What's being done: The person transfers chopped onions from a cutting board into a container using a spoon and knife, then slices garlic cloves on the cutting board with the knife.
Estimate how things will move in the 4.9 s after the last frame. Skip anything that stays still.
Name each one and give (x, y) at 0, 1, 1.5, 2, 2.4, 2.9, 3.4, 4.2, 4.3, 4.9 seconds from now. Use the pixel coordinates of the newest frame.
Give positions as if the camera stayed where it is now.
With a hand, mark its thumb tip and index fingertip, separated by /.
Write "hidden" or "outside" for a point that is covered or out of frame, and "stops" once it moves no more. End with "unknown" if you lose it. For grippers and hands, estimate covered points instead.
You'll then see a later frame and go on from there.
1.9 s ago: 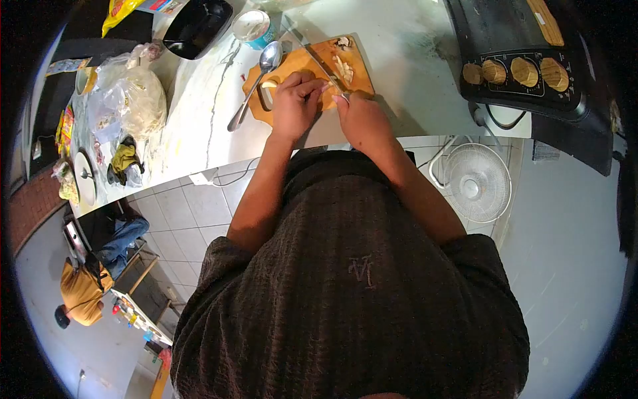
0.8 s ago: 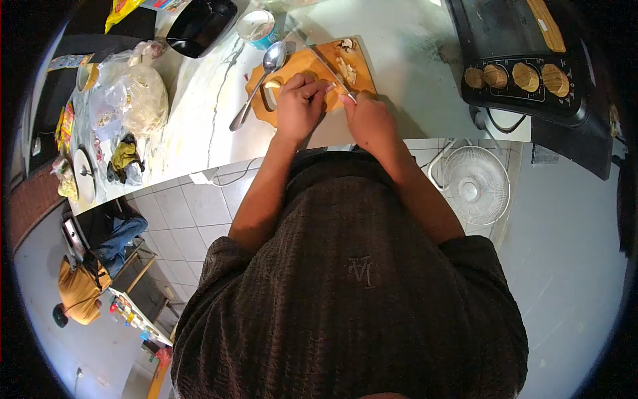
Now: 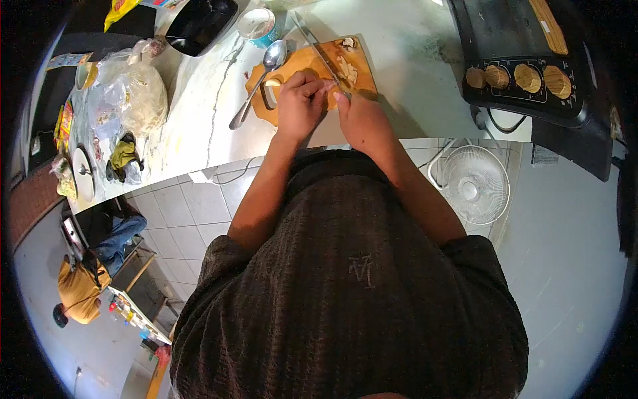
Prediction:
kitchen knife: (326, 60) (324, 61) (324, 62) (329, 59) (327, 59) (327, 66) (339, 70) (347, 70) (348, 71) (355, 86)
metal spoon: (261, 79) (261, 79) (261, 79) (261, 79) (261, 79) (261, 79) (261, 79) (254, 73) (254, 74) (330, 80)
left hand: (327, 88)/(330, 83) (328, 88)/(329, 84) (328, 87)/(329, 84) (337, 86)/(334, 82) (335, 86)/(334, 82) (333, 87)/(333, 84) (321, 88)/(321, 81) (238, 98)/(234, 98) (239, 104)/(238, 102) (299, 102)/(300, 98)
right hand: (336, 95)/(350, 112) (337, 95)/(351, 108) (343, 94)/(356, 108) (350, 86)/(363, 104) (345, 89)/(356, 105) (341, 94)/(356, 106) (360, 99)/(376, 107) (370, 99)/(386, 108) (373, 100)/(390, 107) (380, 112)/(396, 112)

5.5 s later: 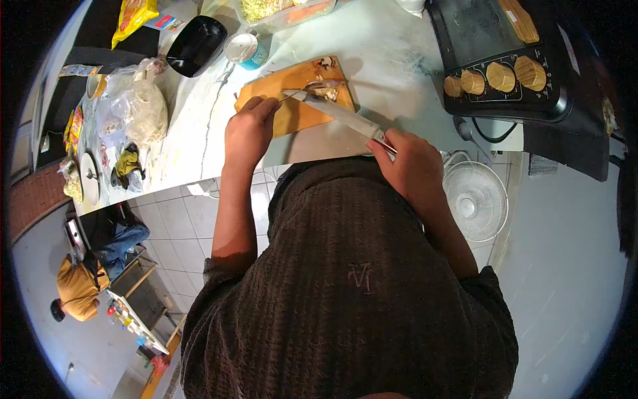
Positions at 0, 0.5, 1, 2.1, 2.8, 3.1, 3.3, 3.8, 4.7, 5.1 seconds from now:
kitchen knife: (347, 118) (359, 100) (350, 94) (321, 104) (308, 100) (309, 97) (308, 96) (302, 94) stops
metal spoon: (298, 93) (263, 85) (246, 88) (238, 95) stops
peeled garlic clove: (257, 102) (257, 102) (257, 102) (257, 102) (291, 98) (292, 96) stops
left hand: (275, 108)/(274, 105) (245, 106)/(243, 106) (232, 109)/(232, 109) (251, 110)/(248, 99) (290, 105)/(285, 107) (290, 99)/(287, 102) (294, 97)/(290, 102) stops
right hand: (375, 144)/(393, 150) (376, 128)/(385, 140) (373, 131)/(382, 146) (342, 139)/(354, 152) (325, 137)/(336, 145) (323, 131)/(335, 139) (323, 131)/(335, 139) (317, 127)/(330, 136) stops

